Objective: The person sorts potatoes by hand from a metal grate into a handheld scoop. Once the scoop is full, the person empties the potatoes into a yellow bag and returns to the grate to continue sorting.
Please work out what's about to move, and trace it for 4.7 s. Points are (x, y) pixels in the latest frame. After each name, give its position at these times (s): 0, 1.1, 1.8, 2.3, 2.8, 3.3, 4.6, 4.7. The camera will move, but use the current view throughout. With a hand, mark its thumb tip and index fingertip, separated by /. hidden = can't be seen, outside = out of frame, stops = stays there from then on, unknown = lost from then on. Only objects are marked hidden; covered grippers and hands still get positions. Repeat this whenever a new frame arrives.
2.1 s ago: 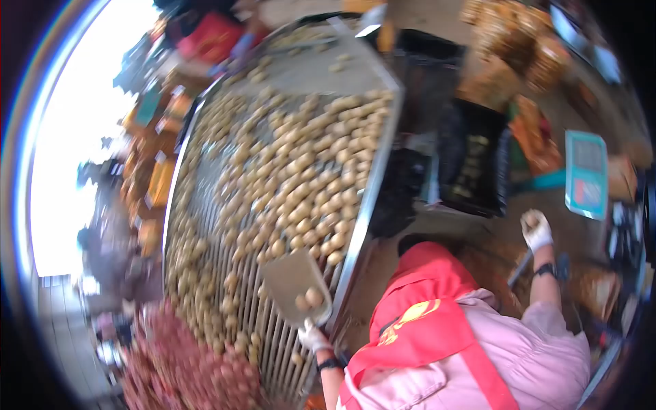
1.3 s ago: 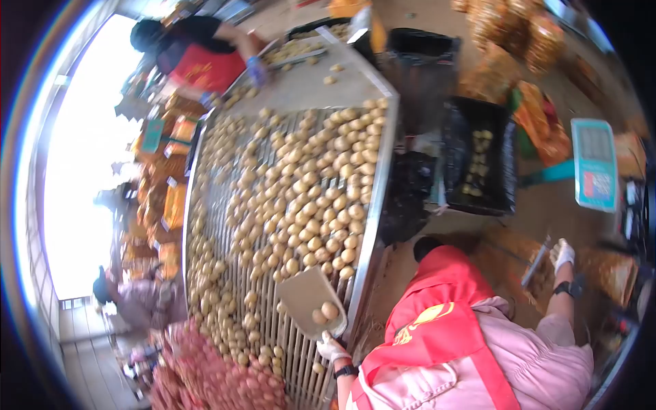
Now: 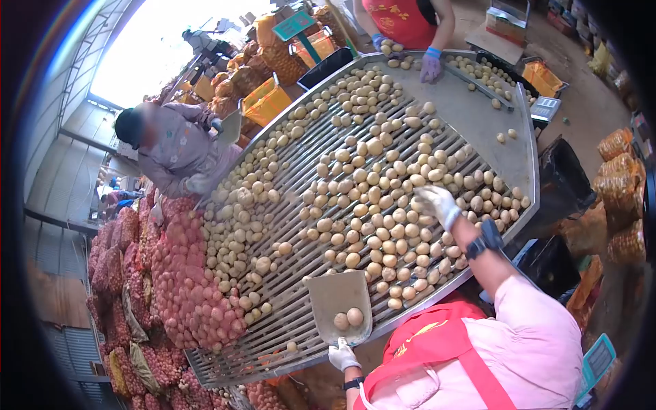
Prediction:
gray metal scoop: (339, 306) (333, 293) (333, 293) (333, 293) (333, 293) (333, 293) (348, 307) (349, 309)
left hand: (340, 338)/(342, 344) (523, 330)/(537, 325) (507, 287)/(502, 286) (511, 286)/(506, 280) (413, 277)/(422, 236) (432, 275)/(434, 251) (336, 339)/(332, 345) (337, 339)/(332, 346)
right hand: (422, 190)/(416, 188) (399, 227)/(395, 220) (380, 243)/(379, 237) (358, 251)/(359, 247) (336, 230)/(333, 222) (343, 262)/(340, 260) (372, 166)/(368, 158) (372, 155)/(368, 143)

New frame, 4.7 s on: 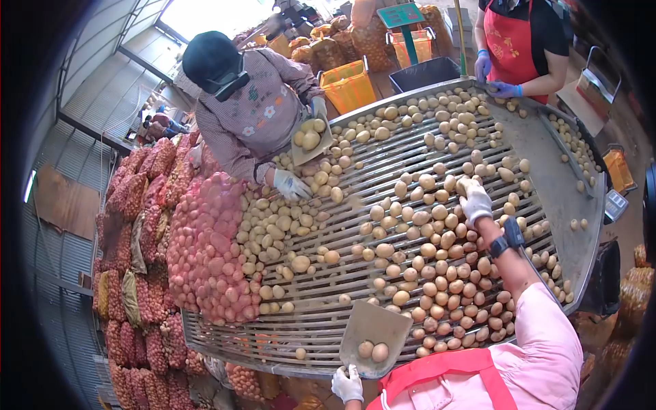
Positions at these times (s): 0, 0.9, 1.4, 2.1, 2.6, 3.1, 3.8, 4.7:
pair of large potatoes: (463, 187) (463, 219) (440, 181) (481, 241) (367, 372) outside hidden hidden
round tan potato: (366, 350) (366, 350) (366, 350) (366, 347) hidden hidden (340, 376) (373, 353)
oval pinkish potato: (380, 353) (379, 355) (380, 354) (380, 351) hidden hidden (353, 381) (387, 358)
left hand: (353, 366)/(345, 369) (355, 360)/(345, 368) (355, 360)/(346, 368) (355, 357)/(346, 364) (335, 381)/(347, 361) outside (306, 398)/(306, 393) (356, 356)/(348, 354)
right hand: (461, 197)/(461, 182) (476, 203)/(455, 212) (441, 185)/(437, 177) (491, 229)/(469, 229) (363, 370)/(357, 350) (308, 400)/(305, 390) (365, 398)/(363, 391) (512, 324)/(513, 317)

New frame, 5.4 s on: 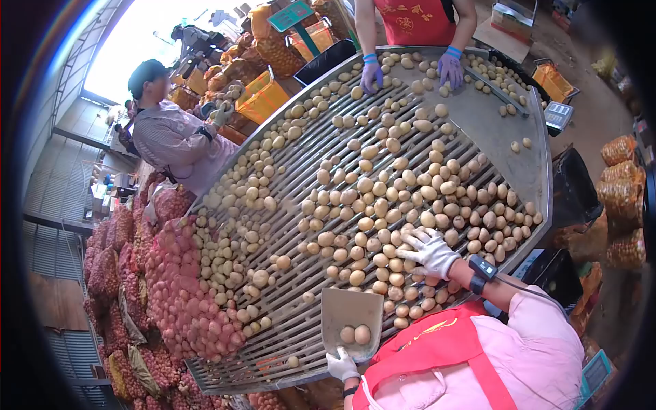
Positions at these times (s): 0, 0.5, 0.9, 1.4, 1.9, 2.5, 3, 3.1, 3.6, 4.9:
pale yellow potato: hidden hidden hidden (405, 163) (343, 197) (348, 324) stops
large pinkish potato: hidden hidden hidden hidden hidden (301, 218) (297, 225) (305, 232) (322, 294) (359, 324)
right hand: (416, 268)/(403, 249) (443, 204)/(439, 188) (437, 171)/(435, 165) (398, 169)/(401, 161) (342, 203)/(340, 193) (300, 216)/(293, 205) (306, 213)/(294, 215) (306, 219)/(298, 227) (321, 275)/(320, 290) (319, 272)/(316, 270)

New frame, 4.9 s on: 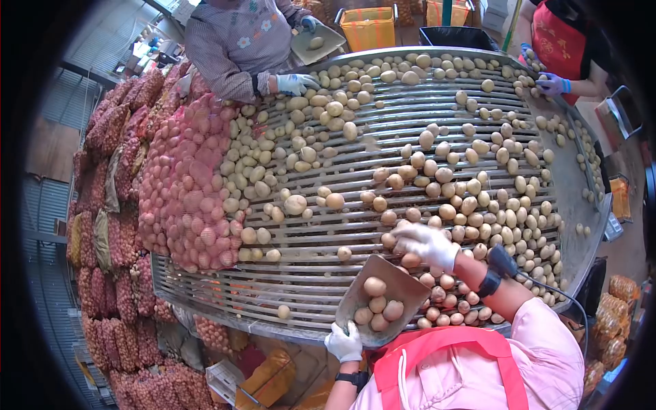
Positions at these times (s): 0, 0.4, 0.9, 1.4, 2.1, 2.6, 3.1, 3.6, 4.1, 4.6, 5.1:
gray metal scoop: (381, 299) (381, 300) (381, 302) (380, 300) (364, 325) (364, 325) (364, 325) (381, 315) (365, 313) (327, 331) (304, 327)
round tan potato: (363, 316) (363, 315) (364, 315) (364, 316) hidden hidden (334, 356) (365, 339) (360, 335) (331, 353) (303, 347)
oval pinkish potato: (379, 322) (378, 323) (380, 324) (379, 324) (370, 336) (370, 336) (370, 336) (376, 331) (366, 330) (341, 347) (317, 343)
pale yellow potato: (377, 303) (379, 305) (380, 305) (379, 306) hidden hidden (347, 354) (381, 333) (374, 323) (336, 340) (310, 335)
large pinkish potato: (393, 311) (394, 313) (394, 312) (394, 313) hidden hidden (361, 360) (396, 341) (390, 327) (350, 339) (324, 337)
large tan potato: (374, 286) (364, 298) (369, 295) (369, 297) (320, 380) (320, 380) (320, 380) (376, 344) (372, 326) (328, 345) (296, 339)
oblong brown potato: hidden (447, 170) (462, 201) (452, 237) (365, 341) outside hidden hidden hidden hidden hidden
left hand: (351, 322)/(341, 326) (351, 323)/(342, 326) (351, 322)/(342, 327) (350, 322)/(341, 326) (335, 347)/(328, 337) outside (270, 367)/(274, 361) (352, 328)/(343, 333) (333, 328)/(332, 340) (313, 354)/(317, 363) (294, 345)/(294, 358)
right hand: (402, 243)/(394, 236) (442, 174)/(444, 162) (466, 181)/(444, 192) (454, 219)/(441, 227) (365, 343)/(359, 327) (316, 380)/(318, 373) (342, 387)/(339, 379) (456, 355)/(458, 346) (498, 305)/(502, 289) (441, 302)/(436, 293) (474, 280)/(477, 270)

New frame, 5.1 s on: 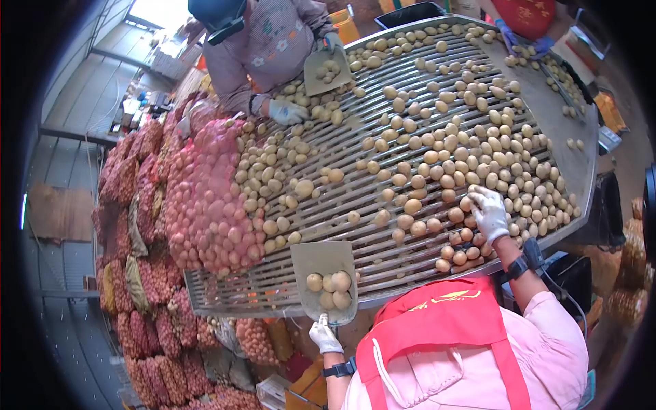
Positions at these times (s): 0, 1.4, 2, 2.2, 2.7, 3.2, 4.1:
gray metal scoop: (325, 281) (388, 236) (403, 219) (396, 220) (378, 216) (375, 219) (397, 217)
round tan potato: (327, 299) (379, 252) (398, 238) (391, 239) (378, 235) (373, 236) (388, 232)
oval pinkish potato: (341, 299) (385, 263) (404, 250) (398, 251) (387, 246) (385, 248) (397, 244)
pale yellow potato: (329, 283) (395, 239) (413, 220) (405, 222) (387, 215) (381, 217) (402, 215)
large pinkish potato: (341, 281) (410, 247) (429, 225) (422, 226) (401, 216) (395, 217) (417, 221)
large tan potato: (315, 282) (392, 226) (411, 204) (402, 206) (379, 202) (370, 203) (395, 199)
rough brown potato: hidden hidden hidden hidden hidden (463, 140) (484, 158)
left hand: (324, 312)/(325, 324) (352, 263)/(349, 272) (367, 257)/(365, 268) (361, 261)/(364, 272) (361, 267)/(360, 271) (358, 266)/(353, 279) (366, 251)/(359, 264)
right hand: (472, 206)/(472, 196) (494, 212)/(527, 205) (464, 192)/(484, 164) (454, 167)/(469, 139) (423, 216)/(413, 201) (459, 145)/(460, 131) (497, 156)/(477, 152)

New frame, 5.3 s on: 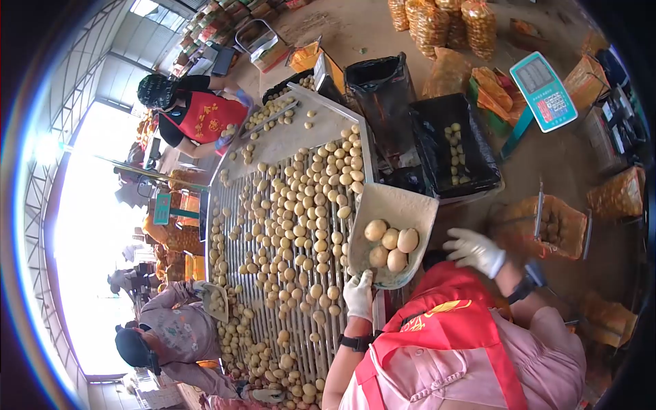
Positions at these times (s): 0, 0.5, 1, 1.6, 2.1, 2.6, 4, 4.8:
gray metal scoop: (392, 235) (400, 215) (314, 267) outside (557, 373) outside (279, 365) (306, 360)
round tan potato: (378, 256) (384, 239) (321, 294) outside (561, 365) hidden hidden hidden
oval pinkish potato: (397, 260) (404, 243) (336, 286) outside (557, 359) hidden hidden hidden
pale yellow potato: (391, 239) (398, 220) (317, 273) outside (553, 370) hidden hidden hidden
large pinkish potato: (408, 240) (418, 224) (332, 263) outside (548, 364) hidden hidden hidden
large tan potato: (375, 231) (384, 212) (300, 274) outside (550, 379) hidden hidden hidden
left hand: (368, 271)/(373, 273) (376, 256)/(379, 260) (338, 311)/(347, 315) outside/(459, 408) (565, 357)/(570, 352) outside (304, 358)/(307, 366) (333, 364)/(340, 360)
right hand: (465, 241)/(450, 232) (420, 246)/(417, 231) (348, 280)/(341, 266) (323, 339)/(325, 339) (354, 369)/(356, 364) (347, 354)/(348, 351) (324, 257)/(324, 258) (289, 261)/(288, 263)

